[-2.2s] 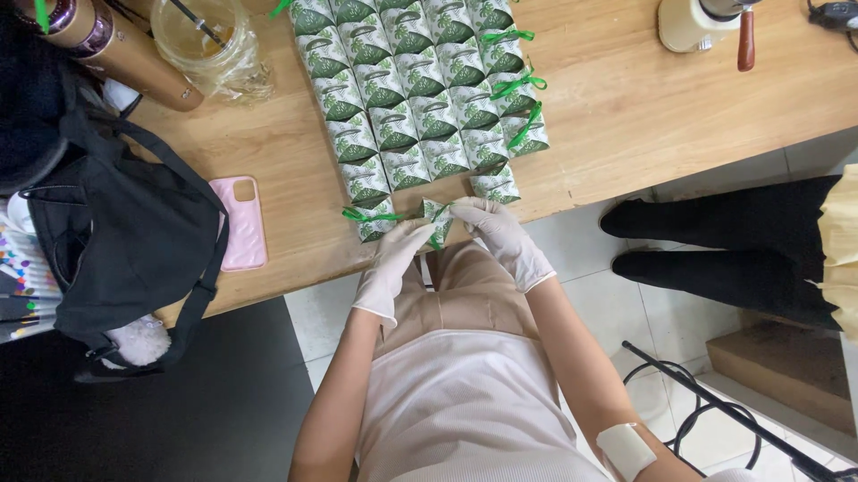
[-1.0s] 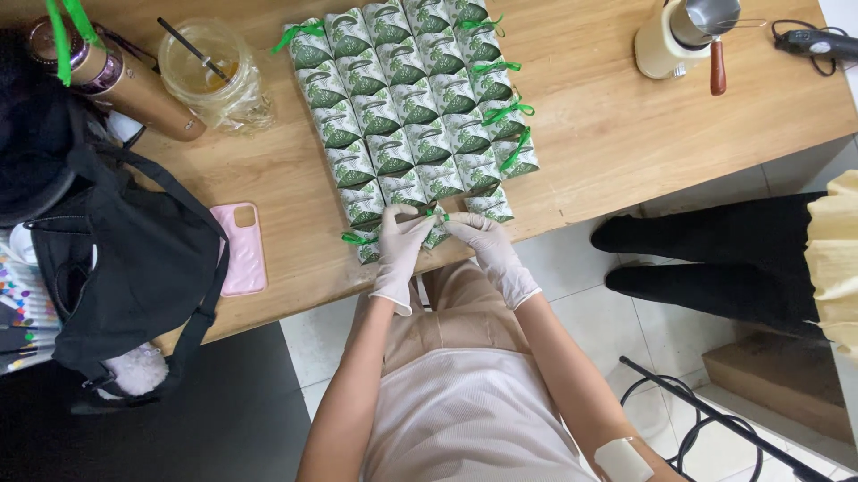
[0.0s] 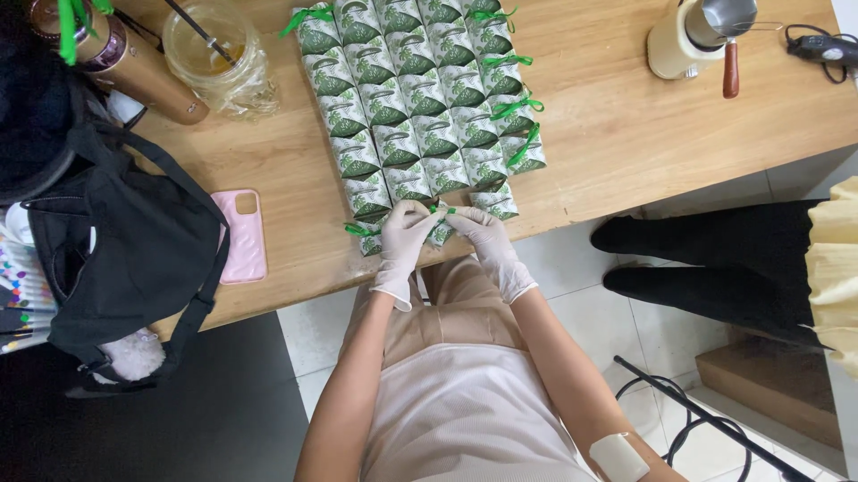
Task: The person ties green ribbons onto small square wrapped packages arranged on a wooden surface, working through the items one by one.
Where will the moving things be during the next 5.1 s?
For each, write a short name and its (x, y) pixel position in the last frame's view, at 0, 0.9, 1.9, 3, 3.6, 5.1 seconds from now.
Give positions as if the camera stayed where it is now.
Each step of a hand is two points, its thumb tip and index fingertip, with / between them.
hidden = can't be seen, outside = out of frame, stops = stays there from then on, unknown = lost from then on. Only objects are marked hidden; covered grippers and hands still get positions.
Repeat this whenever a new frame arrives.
left hand: (438, 215)/(426, 212) (445, 222)/(426, 202) (446, 228)/(441, 219) (450, 224)/(448, 212) (433, 218)/(438, 212) (441, 223)/(438, 206)
right hand: (452, 220)/(448, 213) (453, 216)/(449, 213) (456, 214)/(451, 213) (451, 225)/(448, 206) (462, 224)/(459, 202) (460, 227)/(466, 218)

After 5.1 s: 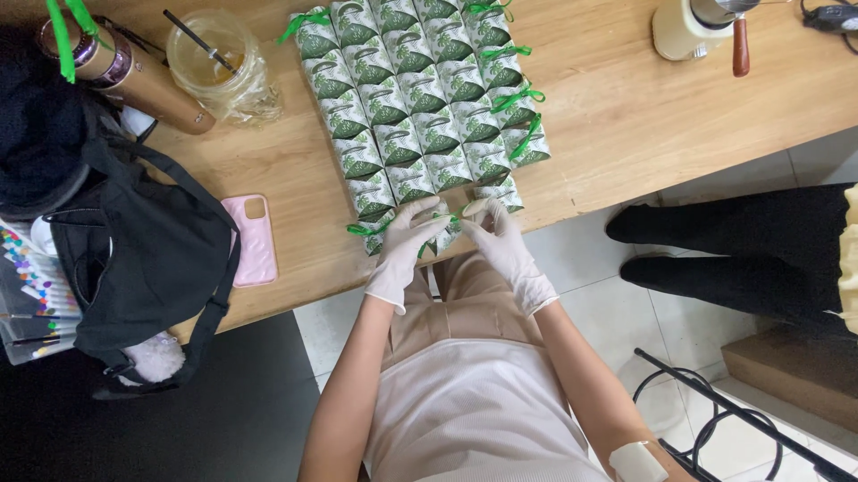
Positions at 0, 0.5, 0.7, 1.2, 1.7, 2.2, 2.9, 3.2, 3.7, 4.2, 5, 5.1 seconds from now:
small green and white package: (446, 234) (449, 251) (451, 246) (454, 254) (448, 251) (463, 259) (455, 245) (450, 234) (448, 234) (445, 232) (440, 232) (438, 231)
green ribbon: (450, 221) (450, 227) (453, 235) (453, 225) (445, 227) (447, 233) (448, 220) (452, 214) (453, 215) (447, 218) (439, 230) (435, 228)
left hand: (441, 222)/(438, 205) (449, 242)/(446, 219) (451, 245)/(449, 222) (452, 248)/(445, 225) (438, 239)/(438, 229) (440, 238)/(435, 231) (442, 228)/(439, 217) (444, 225)/(442, 213) (442, 226)/(440, 216) (438, 228)/(436, 218) (420, 231)/(413, 221) (417, 235)/(408, 219)
right hand: (460, 225)/(466, 216) (473, 232)/(464, 216) (467, 226)/(466, 233) (463, 221)/(459, 223) (442, 257)/(448, 234) (443, 250)/(455, 237) (453, 224)/(452, 223) (455, 222)/(454, 216) (456, 217)/(456, 219) (453, 215)/(453, 223) (461, 217)/(466, 220) (453, 221)/(462, 215)

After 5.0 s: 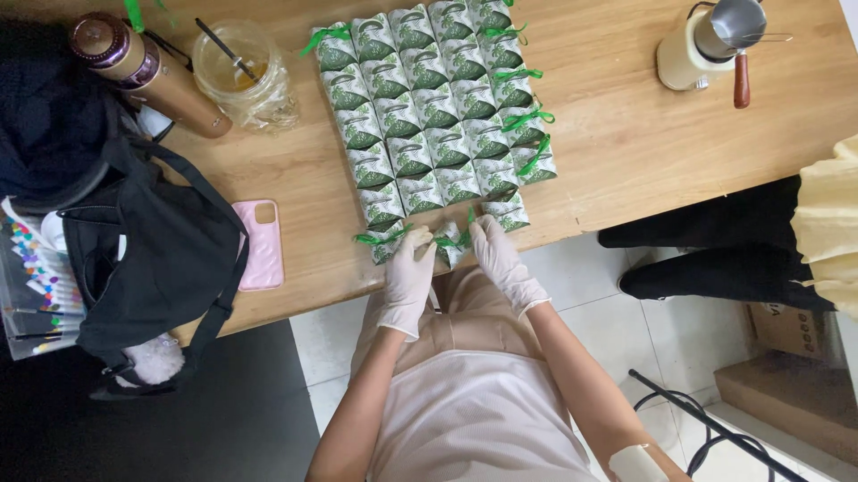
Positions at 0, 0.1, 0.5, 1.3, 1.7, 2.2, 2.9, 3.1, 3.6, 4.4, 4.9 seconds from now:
small green and white package: (449, 245) (447, 243) (441, 238) (429, 236) (437, 229) stops
green ribbon: (448, 242) (444, 241) (440, 238) (429, 239) (434, 229) stops
green ribbon: hidden hidden hidden hidden hidden outside outside (602, 9) (558, 162) (560, 227) (550, 262)
left hand: (430, 243)/(423, 233) (427, 246)/(419, 231) (384, 282)/(374, 270) (387, 275)/(356, 259) (365, 215)/(343, 186) outside outside outside (499, 87)/(487, 64) (522, 258)/(523, 272) (504, 260)/(500, 274)
right hand: (470, 231)/(474, 234) (462, 234)/(471, 229) (449, 258)/(456, 221) (448, 258)/(455, 206) (469, 131)/(466, 99) outside outside (625, 40)/(652, 21) (578, 198)/(588, 189) (592, 213)/(584, 217) (594, 264)/(594, 270)

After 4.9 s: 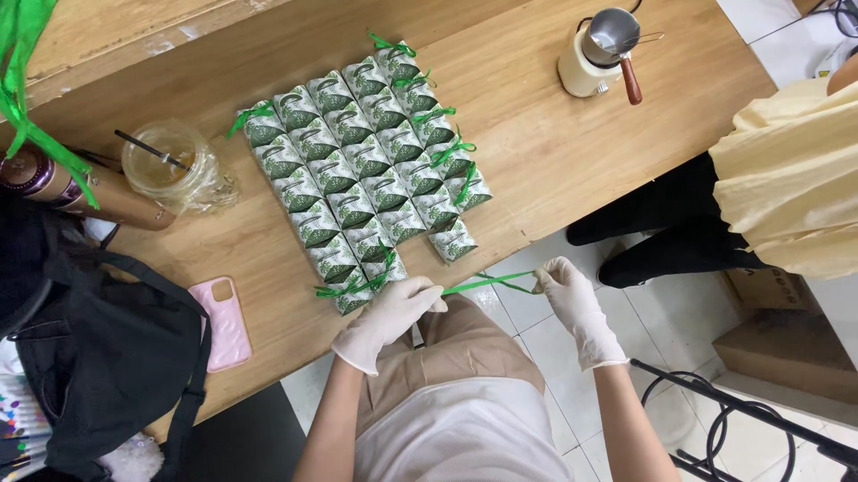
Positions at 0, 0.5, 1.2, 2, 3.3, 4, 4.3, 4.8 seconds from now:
small green and white package: (452, 241) (452, 241) (451, 239) (451, 245) (452, 246) (433, 258) (417, 257) (420, 257)
green ribbon: (489, 280) (464, 291) (465, 250) (460, 250) (455, 246) (452, 263) (448, 257) (438, 250)
left hand: (439, 291)/(441, 304) (461, 277)/(457, 287) (443, 242)/(438, 238) (444, 255)/(441, 230) (449, 249)/(443, 244) (389, 213)/(386, 213) (388, 213)/(383, 212) (393, 237)/(385, 232)
right hand: (535, 271)/(538, 276) (468, 275)/(456, 277) (476, 257)/(475, 261) (470, 249)/(472, 257) (462, 243)/(464, 243) (489, 268)/(481, 266) (489, 252)/(484, 256) (479, 228)/(474, 224)

